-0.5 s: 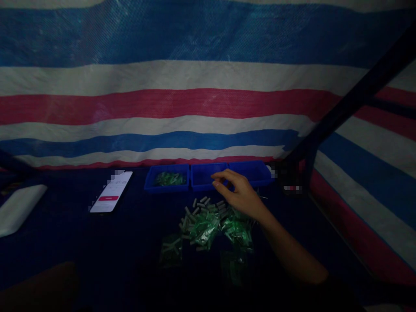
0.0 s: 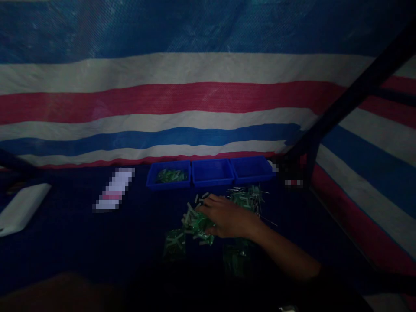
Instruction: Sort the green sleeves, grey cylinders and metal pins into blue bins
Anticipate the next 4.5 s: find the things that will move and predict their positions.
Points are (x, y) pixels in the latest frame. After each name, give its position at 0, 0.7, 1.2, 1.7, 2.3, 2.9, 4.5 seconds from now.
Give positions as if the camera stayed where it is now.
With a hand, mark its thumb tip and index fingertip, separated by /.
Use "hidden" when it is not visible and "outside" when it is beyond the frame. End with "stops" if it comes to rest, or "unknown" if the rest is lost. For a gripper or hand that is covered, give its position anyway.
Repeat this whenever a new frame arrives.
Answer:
small green plastic bag: (203, 225) (207, 159) (202, 158) (193, 147) (195, 172) (205, 162) (172, 169)
right hand: (208, 233)/(197, 213) (214, 168)/(215, 172) (209, 168)/(198, 169) (207, 165)/(201, 161) (211, 174)/(187, 162) (207, 157)/(205, 175) (195, 205)/(186, 195)

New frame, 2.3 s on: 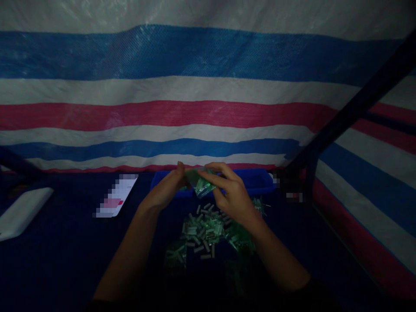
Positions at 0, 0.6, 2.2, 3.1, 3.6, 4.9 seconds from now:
small green plastic bag: (200, 182) (210, 172) (176, 177) stops
small green plastic bag: hidden hidden hidden (199, 220) (203, 224) (172, 186)
left hand: (190, 164)/(200, 179) (210, 183)/(212, 182) (218, 195)/(216, 185) (185, 213)/(195, 229) (192, 235)/(198, 235) (188, 213)/(189, 207)
right hand: (216, 185)/(195, 172) (213, 168)/(211, 185) (198, 215)/(190, 204) (213, 227)/(201, 226) (205, 230)/(202, 232) (226, 212)/(222, 203)

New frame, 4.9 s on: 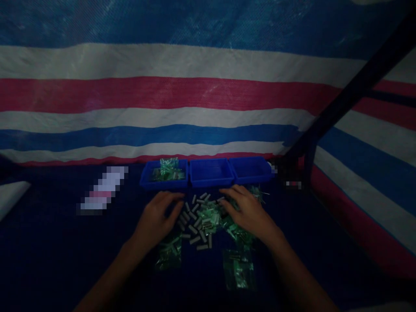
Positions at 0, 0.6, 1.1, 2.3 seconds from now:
small green plastic bag: (209, 216) (215, 210) (196, 209) (201, 207)
left hand: (181, 203)/(183, 197) (190, 214)/(193, 213) (187, 215)/(188, 213) (192, 223)/(199, 223)
right hand: (223, 200)/(218, 191) (217, 209)/(210, 205) (199, 222)/(199, 210) (206, 210)/(205, 218)

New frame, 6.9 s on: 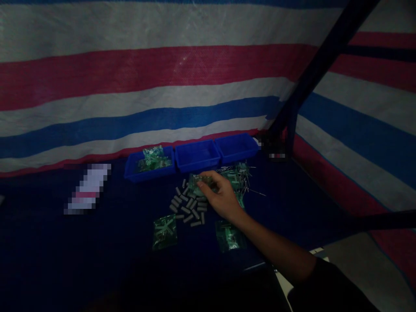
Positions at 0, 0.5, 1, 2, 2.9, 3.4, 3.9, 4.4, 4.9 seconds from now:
small green plastic bag: (201, 185) (199, 183) (186, 188) (181, 192) (180, 194) (160, 183) (146, 159) stops
small green plastic bag: (164, 232) (164, 232) (164, 232) (164, 232) (164, 232) (164, 232) (164, 232) (161, 231) (185, 187)
right hand: (198, 183)/(196, 180) (199, 184)/(195, 181) (193, 198)/(180, 196) (196, 197)/(179, 190) (196, 196)/(180, 191) (197, 195)/(183, 193) (205, 183)/(193, 183) (210, 177)/(204, 174) (195, 182)/(196, 193)

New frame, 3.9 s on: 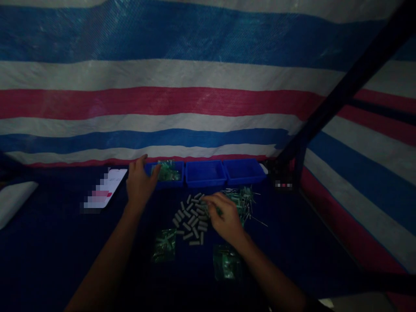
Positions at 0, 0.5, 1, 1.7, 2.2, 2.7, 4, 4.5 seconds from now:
small green plastic bag: (164, 245) (163, 243) (193, 206) (175, 182) (167, 173) (167, 173) (167, 173) hidden
small green plastic bag: hidden hidden hidden hidden (216, 213) (211, 199) (193, 206) (170, 173)
left hand: (159, 166)/(148, 156) (161, 247)/(165, 233) (184, 209)/(194, 213) (174, 184)/(173, 180) (174, 177)/(164, 164) (198, 212)/(200, 201) (190, 203)/(192, 203) (169, 175)/(171, 176)
right hand: (210, 204)/(199, 202) (215, 197)/(210, 194) (202, 202)/(200, 212) (208, 206)/(200, 198) (210, 207)/(213, 185) (211, 200)/(211, 197) (207, 212)/(191, 199) (231, 187)/(224, 180)

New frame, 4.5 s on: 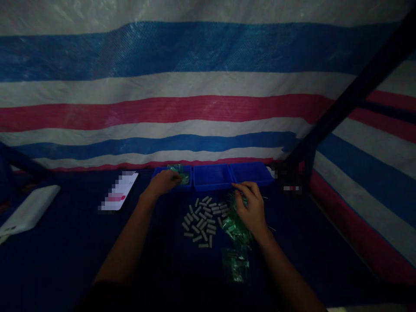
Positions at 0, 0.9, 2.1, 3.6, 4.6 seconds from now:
small green plastic bag: (239, 232) (237, 226) (192, 160) (179, 175) hidden
small green plastic bag: (236, 266) (236, 266) (236, 266) (234, 263) (190, 160)
left hand: (178, 179)/(180, 179) (238, 227)/(236, 218) (188, 163)/(188, 163) (176, 180)/(180, 179) (188, 161)/(191, 166)
right hand: (238, 191)/(232, 184) (239, 187)/(234, 185) (199, 167)/(197, 171) (230, 260)/(218, 233) (198, 169)/(185, 169)

